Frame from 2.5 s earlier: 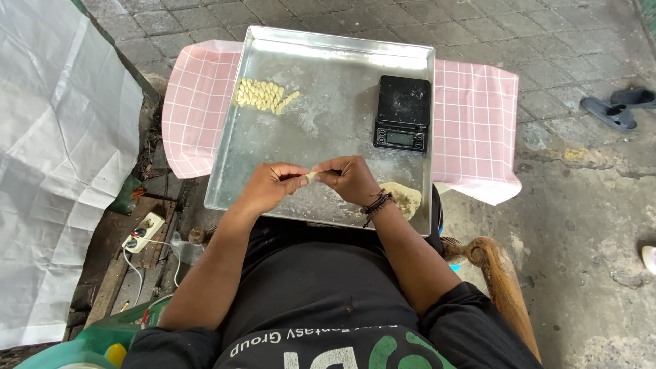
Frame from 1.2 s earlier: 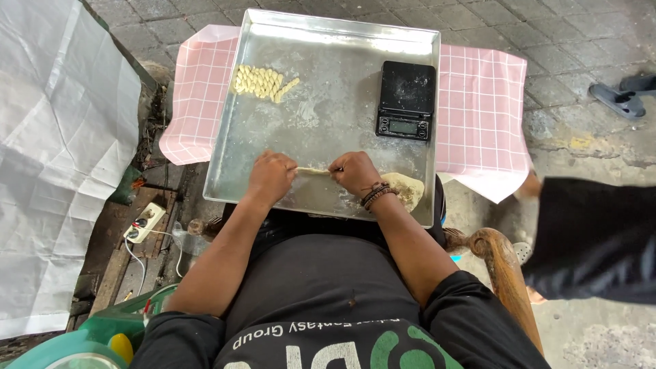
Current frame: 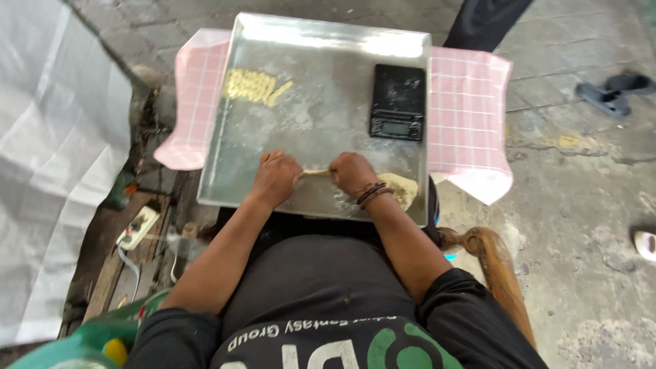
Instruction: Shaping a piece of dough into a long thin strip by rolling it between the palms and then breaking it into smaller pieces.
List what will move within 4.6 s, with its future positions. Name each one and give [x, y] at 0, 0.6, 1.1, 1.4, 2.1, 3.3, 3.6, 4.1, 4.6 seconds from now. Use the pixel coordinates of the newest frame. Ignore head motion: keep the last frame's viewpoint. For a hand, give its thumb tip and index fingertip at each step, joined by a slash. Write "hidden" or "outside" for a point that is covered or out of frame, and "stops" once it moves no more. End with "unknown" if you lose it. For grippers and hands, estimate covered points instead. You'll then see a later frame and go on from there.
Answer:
thin dough strip: [316, 171] [313, 171] [307, 172] [308, 173] [296, 173] [297, 174] stops
left hand: [300, 177]/[296, 176] [298, 176]/[294, 173] [303, 172]/[296, 178] [296, 175]/[292, 176] [284, 176]/[284, 175] [286, 173]/[285, 178] [295, 174]/[292, 176] stops
right hand: [333, 174]/[331, 173] [326, 176]/[326, 170] [315, 177]/[315, 172] [318, 176]/[319, 174] [306, 177]/[308, 176] stops

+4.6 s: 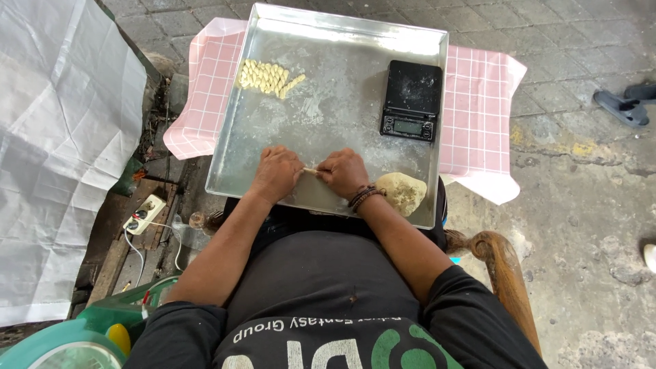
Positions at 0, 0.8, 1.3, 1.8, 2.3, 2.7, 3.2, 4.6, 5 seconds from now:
left hand: [301, 168]/[298, 172] [285, 171]/[282, 171] [298, 174]/[296, 172] [311, 173]/[309, 174] [316, 171]/[309, 175] [314, 172]/[307, 177] [308, 173]/[302, 177] [294, 173]/[290, 178] [297, 175]/[294, 176]
right hand: [316, 173]/[317, 169] [339, 174]/[339, 174] [342, 173]/[341, 174] [336, 174]/[335, 175] [326, 173]/[326, 174] [320, 176]/[320, 175] [317, 176]/[317, 176] [303, 176]/[306, 176] [305, 174]/[308, 173]

